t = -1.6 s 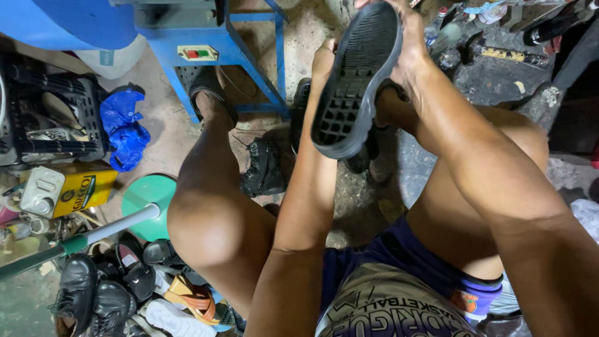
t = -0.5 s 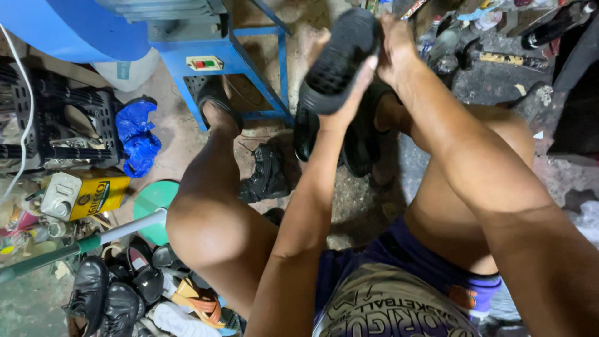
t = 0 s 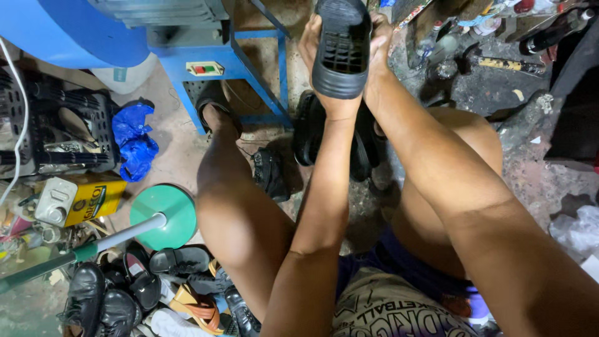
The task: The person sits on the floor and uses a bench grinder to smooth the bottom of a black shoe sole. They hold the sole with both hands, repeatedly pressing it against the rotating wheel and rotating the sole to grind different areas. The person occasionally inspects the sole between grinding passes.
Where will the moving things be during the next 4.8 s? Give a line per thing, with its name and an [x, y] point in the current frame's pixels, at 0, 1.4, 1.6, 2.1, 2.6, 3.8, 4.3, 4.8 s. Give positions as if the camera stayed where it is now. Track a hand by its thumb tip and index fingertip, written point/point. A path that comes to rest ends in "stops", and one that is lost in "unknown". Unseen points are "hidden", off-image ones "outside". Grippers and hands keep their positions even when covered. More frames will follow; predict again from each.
black shoe sole with ribbed forefoot and grid heel: [342, 45] [330, 62] [320, 58] [299, 43] [298, 39] [320, 22] [327, 9] [336, 19]
left hand: [380, 38]/[324, 16] [359, 55]/[333, 40] [344, 56]/[321, 38] [305, 41]/[311, 32] [309, 37]/[314, 30] [286, 28]/[306, 12] [286, 3]/outside [292, 9]/outside
right hand: [376, 7]/outside [382, 8]/[358, 12] [385, 9]/[354, 8] [381, 0]/[348, 3] outside [369, 25]/[374, 11] [352, 2]/outside [362, 15]/[372, 8]

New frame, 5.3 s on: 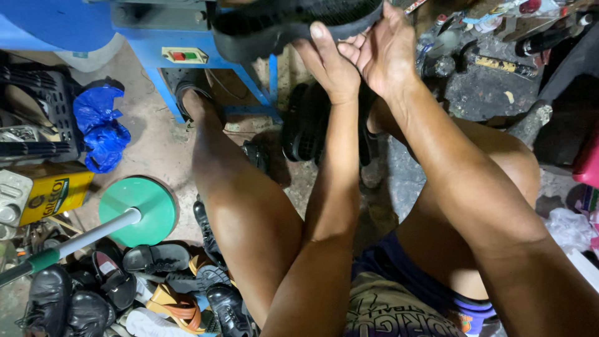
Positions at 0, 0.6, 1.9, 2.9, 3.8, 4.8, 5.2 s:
black shoe sole with ribbed forefoot and grid heel: [295, 21] [289, 20] [308, 50] [318, 13] [330, 10] [333, 7] [340, 14]
left hand: [315, 31]/[317, 23] [300, 27]/[314, 17] [338, 43]/[338, 38] [283, 9]/outside outside outside outside
right hand: outside/[351, 3] outside outside/[361, 8] [392, 2]/outside [376, 3]/outside outside [374, 6]/[366, 4]

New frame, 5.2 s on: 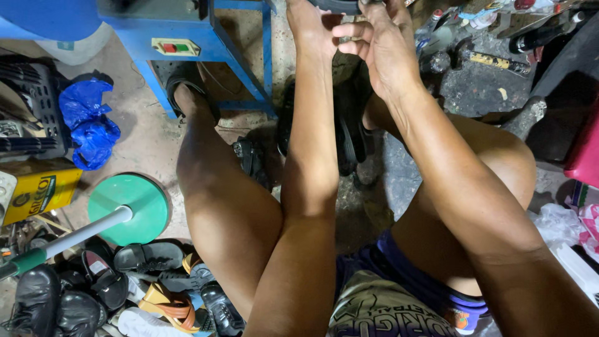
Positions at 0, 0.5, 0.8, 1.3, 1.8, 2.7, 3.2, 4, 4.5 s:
black shoe sole with ribbed forefoot and grid heel: [337, 5] [348, 10] [339, 17] [327, 35] [409, 88] [585, 256] [590, 279] [461, 173] [454, 99]
left hand: outside outside outside [299, 32]/[327, 20] [397, 115]/[396, 76] outside/[590, 191] outside [406, 116]/[491, 187] [367, 71]/[399, 98]
right hand: outside [376, 14]/[376, 4] [387, 22]/[368, 15] [373, 58]/[362, 45] [573, 155]/[527, 98] outside outside outside outside

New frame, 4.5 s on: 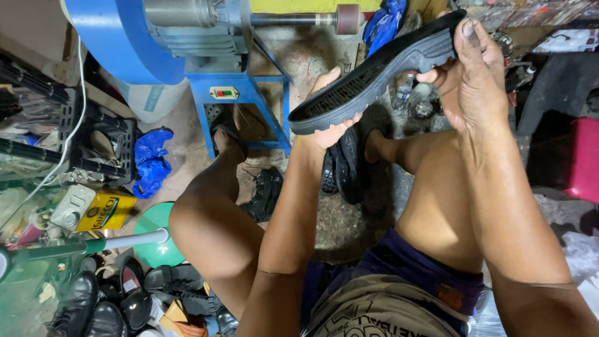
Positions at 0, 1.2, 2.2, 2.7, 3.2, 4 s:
black shoe sole with ribbed forefoot and grid heel: [379, 75] hidden hidden hidden hidden [333, 162]
black shoe sole with smooth forefoot and grid heel: hidden hidden [207, 251] [205, 226] [345, 140] [414, 164]
left hand: [334, 73]/[355, 87] [190, 284]/[204, 288] [222, 284]/[218, 274] [235, 247]/[233, 248] [311, 220]/[306, 214] [366, 106]/[368, 77]

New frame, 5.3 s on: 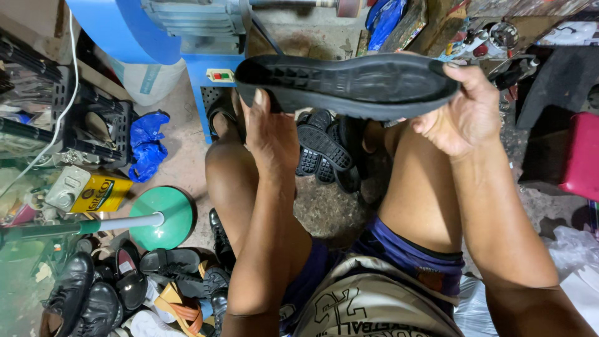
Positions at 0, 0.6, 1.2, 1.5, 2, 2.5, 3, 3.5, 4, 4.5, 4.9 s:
black shoe sole with smooth forefoot and grid heel: [346, 84] [372, 100] [342, 86] [326, 73] [307, 41] [307, 28] [306, 25] [315, 28] [317, 30] [324, 29] [326, 33]
left hand: [256, 95]/[255, 71] [289, 148]/[262, 96] [266, 84]/[285, 61] [290, 69]/[323, 58] [285, 38]/[307, 29] [289, 33]/[309, 27] [283, 31]/[304, 25] [288, 31]/[314, 26] [291, 31]/[315, 27] [291, 28]/[311, 23] [299, 31]/[317, 26]
right hand: [454, 67]/[405, 67] [472, 86]/[465, 70] [417, 95]/[402, 81] [376, 75]/[368, 74] [341, 45]/[335, 43] [338, 39]/[332, 34] [335, 37]/[334, 33] [333, 42]/[333, 28] [350, 37]/[338, 35] [349, 28]/[341, 32] [352, 38]/[345, 33]

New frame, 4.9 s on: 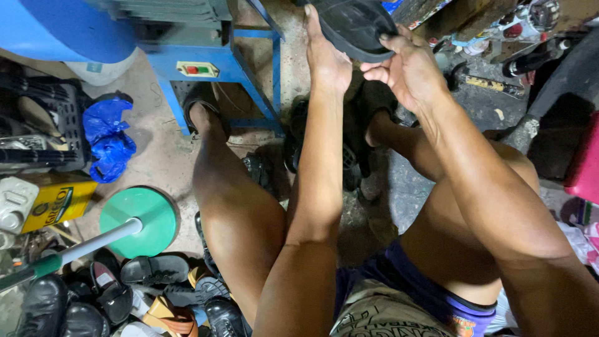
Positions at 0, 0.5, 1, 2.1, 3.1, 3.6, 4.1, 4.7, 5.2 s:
black shoe sole with smooth forefoot and grid heel: [346, 21] [361, 31] [353, 30] [369, 44] [381, 58] [382, 54] [389, 67] [372, 80] [347, 64]
left hand: [307, 12]/[330, 2] [320, 19]/[349, 12] [313, 17]/[339, 4] [320, 25]/[344, 15] [326, 22]/[353, 19] [326, 21]/[340, 11] [331, 26]/[355, 25] [339, 33]/[380, 52] [338, 19]/[376, 24]
right hand: [385, 37]/[375, 26] [394, 35]/[385, 28] [383, 36]/[375, 28] [394, 44]/[391, 31] [416, 64]/[415, 44] [400, 45]/[399, 36] [407, 59]/[402, 49] [412, 41]/[392, 58] [375, 16]/[377, 34]

